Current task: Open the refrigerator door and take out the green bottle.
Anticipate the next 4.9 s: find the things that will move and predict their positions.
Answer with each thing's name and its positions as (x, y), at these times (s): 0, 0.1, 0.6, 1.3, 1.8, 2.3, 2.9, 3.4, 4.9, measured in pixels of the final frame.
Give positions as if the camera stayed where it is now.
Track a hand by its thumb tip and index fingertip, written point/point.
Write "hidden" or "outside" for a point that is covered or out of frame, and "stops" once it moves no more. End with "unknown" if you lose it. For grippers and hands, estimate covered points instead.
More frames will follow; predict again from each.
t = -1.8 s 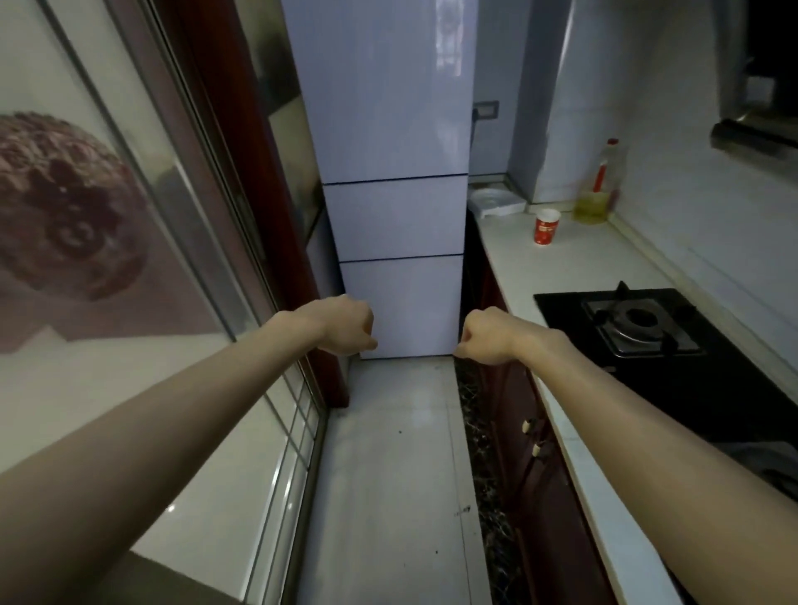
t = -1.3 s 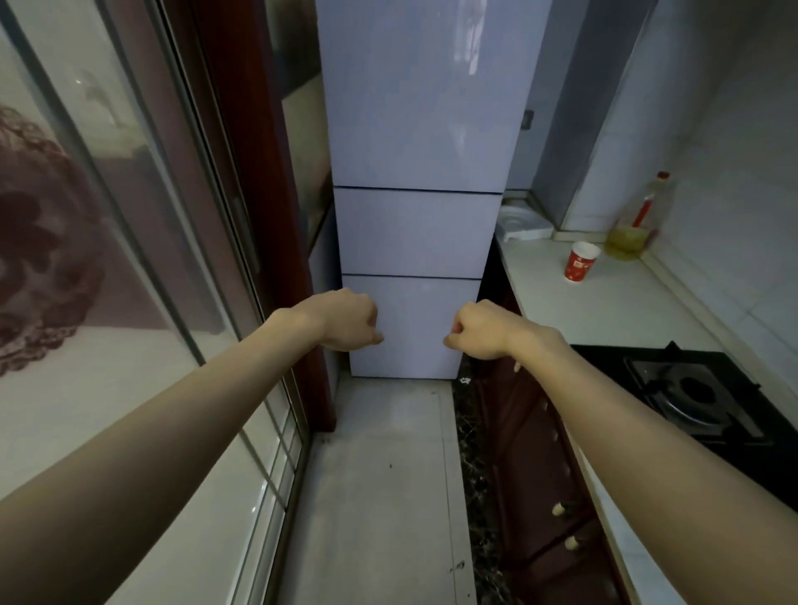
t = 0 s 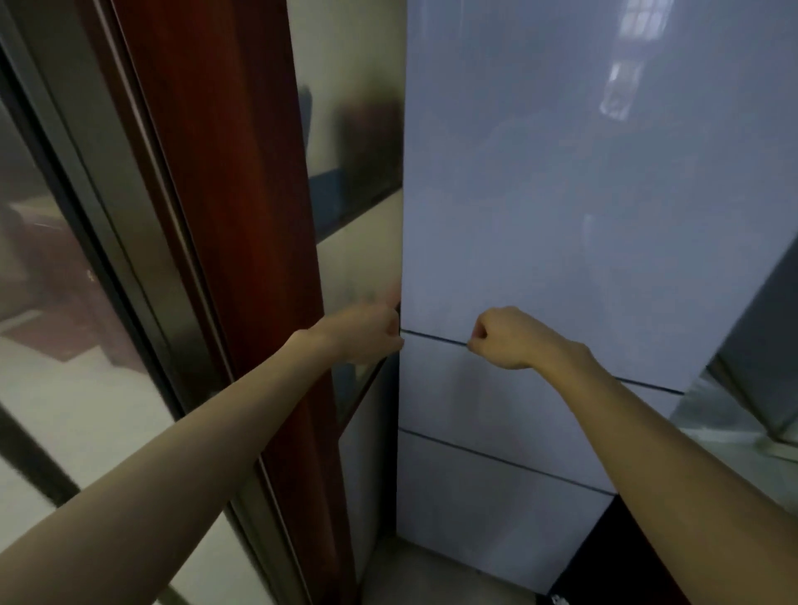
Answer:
white upper refrigerator door: (580, 156) (580, 156) (536, 165) (542, 171) (549, 173) (645, 223) outside outside outside
left hand: (400, 336)/(389, 343) (400, 326)/(391, 332) (405, 321)/(401, 324) (410, 305)/(403, 279) (378, 331)/(392, 323) (397, 433)/(405, 432) (475, 489)/(477, 479) (551, 512)/(548, 504) (514, 372)/(498, 369)
right hand: (474, 341)/(486, 350) (457, 323)/(469, 330) (385, 245)/(387, 245) (398, 255)/(408, 242) (382, 286)/(389, 274) (395, 397)/(423, 398) (518, 537)/(534, 507) (682, 565)/(693, 579) (610, 414)/(626, 421)

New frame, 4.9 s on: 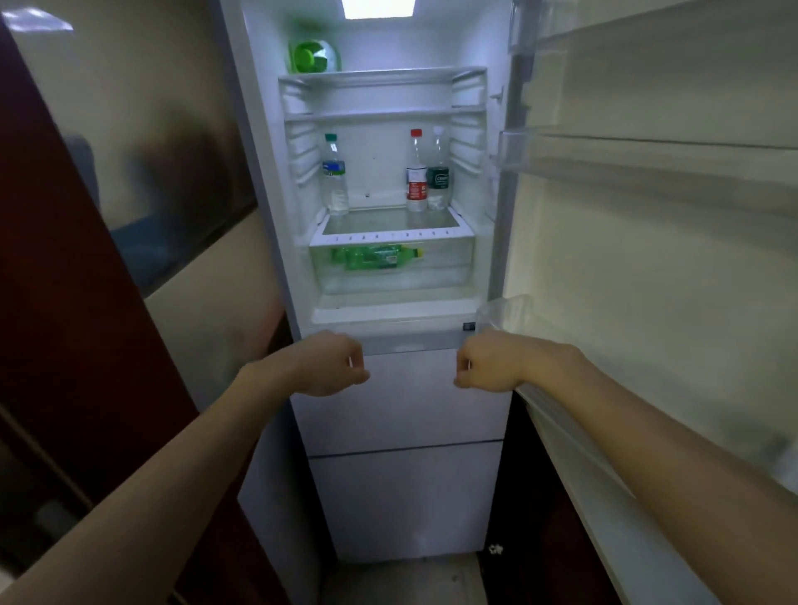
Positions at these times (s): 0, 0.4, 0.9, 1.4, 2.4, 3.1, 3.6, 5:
large green drink bottle: (314, 57) (314, 57) (314, 57) (314, 57) (323, 56) (330, 47) (326, 50) (331, 139)
green bottle cap: (319, 61) (319, 61) (319, 61) (319, 61) hidden (329, 45) (328, 47) (332, 61)
left hand: (371, 370)/(361, 371) (366, 304)/(359, 308) (361, 242)/(355, 245) (346, 159)/(340, 165) (308, 62)/(316, 52) (333, 56)/(326, 30) (329, 89)/(308, 22) (353, 120)/(310, 100)
right hand: (452, 379)/(468, 380) (404, 310)/(419, 314) (389, 245)/(401, 248) (372, 158)/(382, 168) (349, 111)/(354, 120) (343, 135)/(351, 142) (360, 121)/(367, 134) (377, 192)/(383, 197)

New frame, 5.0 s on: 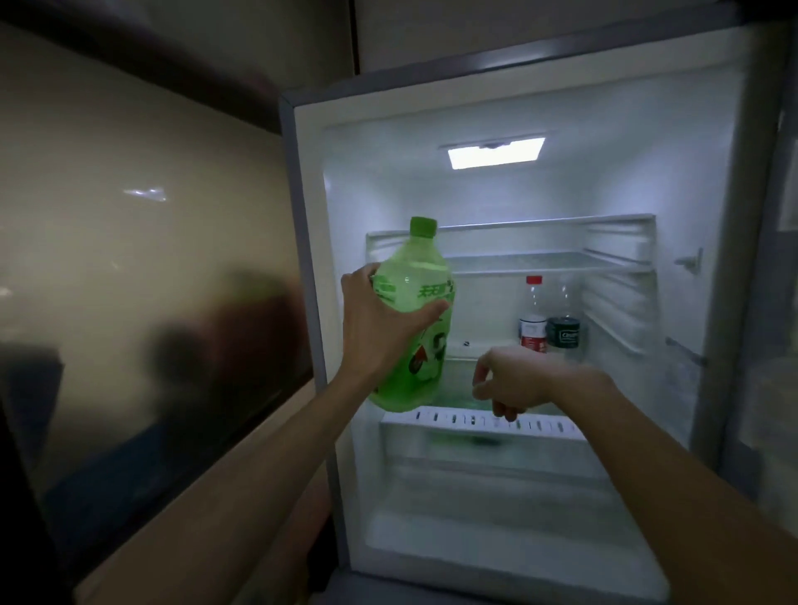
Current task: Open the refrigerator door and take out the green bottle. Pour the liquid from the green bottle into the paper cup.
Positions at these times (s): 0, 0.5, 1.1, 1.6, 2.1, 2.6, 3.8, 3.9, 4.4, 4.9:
white upper refrigerator door: (771, 374) (771, 374) (771, 374) (771, 374) outside hidden outside (450, 562) (472, 454) (498, 452)
large green drink bottle: (413, 322) (397, 487) outside hidden hidden hidden hidden outside outside outside
green bottle cap: (423, 227) (403, 370) outside hidden hidden hidden outside outside outside outside
left hand: (445, 302)/(390, 271) (430, 437)/(386, 409) outside unknown
right hand: (476, 391)/(484, 395) (520, 521)/(534, 535) outside unknown

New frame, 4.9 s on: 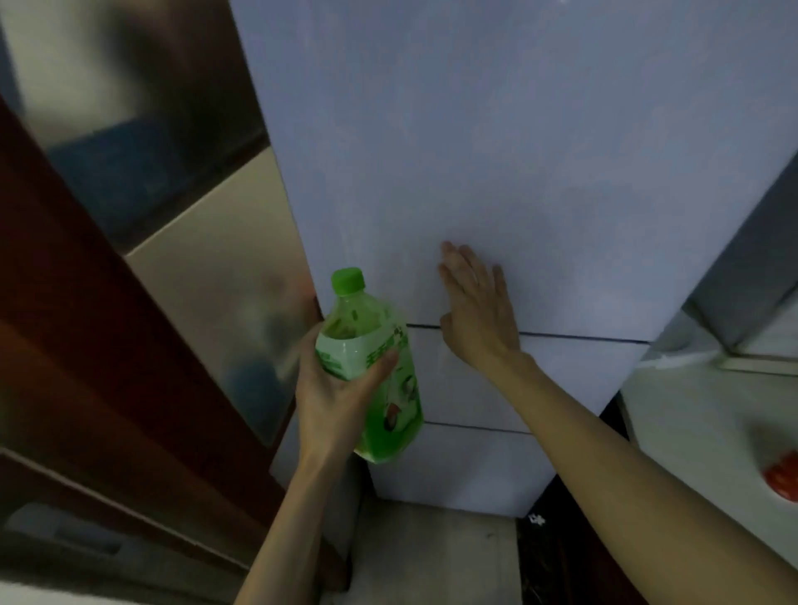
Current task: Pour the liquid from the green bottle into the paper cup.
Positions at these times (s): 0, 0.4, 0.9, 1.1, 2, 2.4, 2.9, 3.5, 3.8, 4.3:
white upper refrigerator door: (505, 143) (556, 229) (556, 229) (556, 229) hidden hidden hidden hidden hidden hidden
large green drink bottle: (370, 372) (464, 355) (584, 398) (629, 405) (760, 390) (773, 393) outside hidden hidden hidden
red and white paper cup: (784, 475) (784, 475) (784, 475) (784, 475) outside outside outside hidden hidden hidden
green bottle cap: (348, 281) (460, 274) (626, 326) (685, 337) outside outside outside hidden hidden hidden
left hand: (394, 354)/(343, 322) (485, 354)/(444, 313) (625, 407)/(591, 353) (673, 419)/(641, 362) outside/(767, 353) outside/(790, 365) outside unknown
right hand: (452, 313)/(445, 259) (535, 359)/(533, 344) (679, 465)/(678, 458) (724, 500)/(722, 500) outside outside outside unknown

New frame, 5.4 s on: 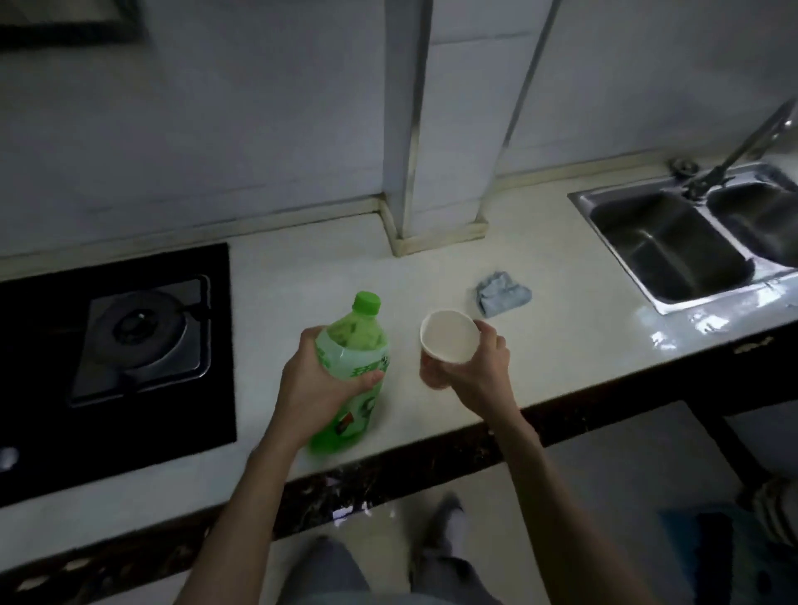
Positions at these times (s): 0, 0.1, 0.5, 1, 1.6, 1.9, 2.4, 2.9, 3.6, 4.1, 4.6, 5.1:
large green drink bottle: (349, 375) (365, 366) (403, 338) (402, 293) (404, 274) (416, 269) (414, 285) (411, 294) (412, 305) (412, 319) (415, 318) (406, 325)
red and white paper cup: (446, 348) (456, 330) (450, 316) (456, 312) stops
green bottle cap: (367, 303) (375, 292) (411, 273) (433, 251) (446, 241) (454, 236) (467, 227) (468, 245) (467, 248) (469, 264) (473, 266) (478, 269)
left hand: (383, 373)/(339, 329) (399, 363)/(351, 324) (435, 336)/(386, 300) (436, 310)/(397, 266) (447, 285)/(417, 233) (455, 282)/(430, 226) (454, 287)/(432, 235) (452, 302)/(430, 251) (456, 313)/(430, 263) (455, 327)/(428, 276) (457, 326)/(432, 278) (452, 328)/(427, 287)
right hand: (424, 359)/(466, 326) (437, 345)/(475, 312) (436, 337)/(469, 303) (458, 238)/(464, 263) (456, 206)/(486, 232) (464, 196)/(486, 230) (455, 209)/(458, 218) (457, 229)/(462, 232) (460, 246)/(457, 253) (468, 268)/(451, 245) (474, 279)/(466, 260) (477, 279)/(467, 263)

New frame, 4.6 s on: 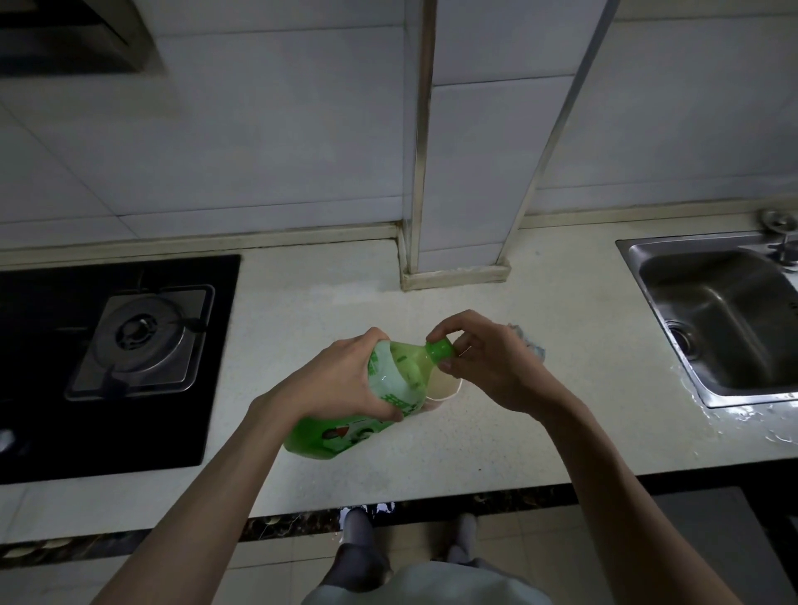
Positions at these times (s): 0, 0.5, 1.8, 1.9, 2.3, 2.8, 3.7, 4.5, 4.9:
large green drink bottle: (364, 398) (357, 401) (344, 400) (344, 402) (340, 407) (338, 408) (337, 408) (336, 408) (344, 402)
green bottle cap: (440, 349) (452, 349) (473, 363) (475, 365) (476, 369) (474, 371) (473, 372) (471, 372) (462, 352)
left hand: (408, 417)/(398, 351) (406, 415)/(394, 357) (389, 415)/(376, 353) (389, 418)/(375, 354) (387, 422)/(374, 358) (387, 423)/(371, 358) (386, 422)/(368, 358) (386, 419)/(368, 358) (397, 409)/(375, 351)
right hand: (441, 363)/(432, 343) (450, 360)/(438, 341) (465, 371)/(464, 353) (467, 372)/(465, 354) (468, 378)/(466, 360) (466, 379)/(465, 362) (465, 378)/(464, 361) (463, 380)/(462, 361) (457, 360)/(454, 335)

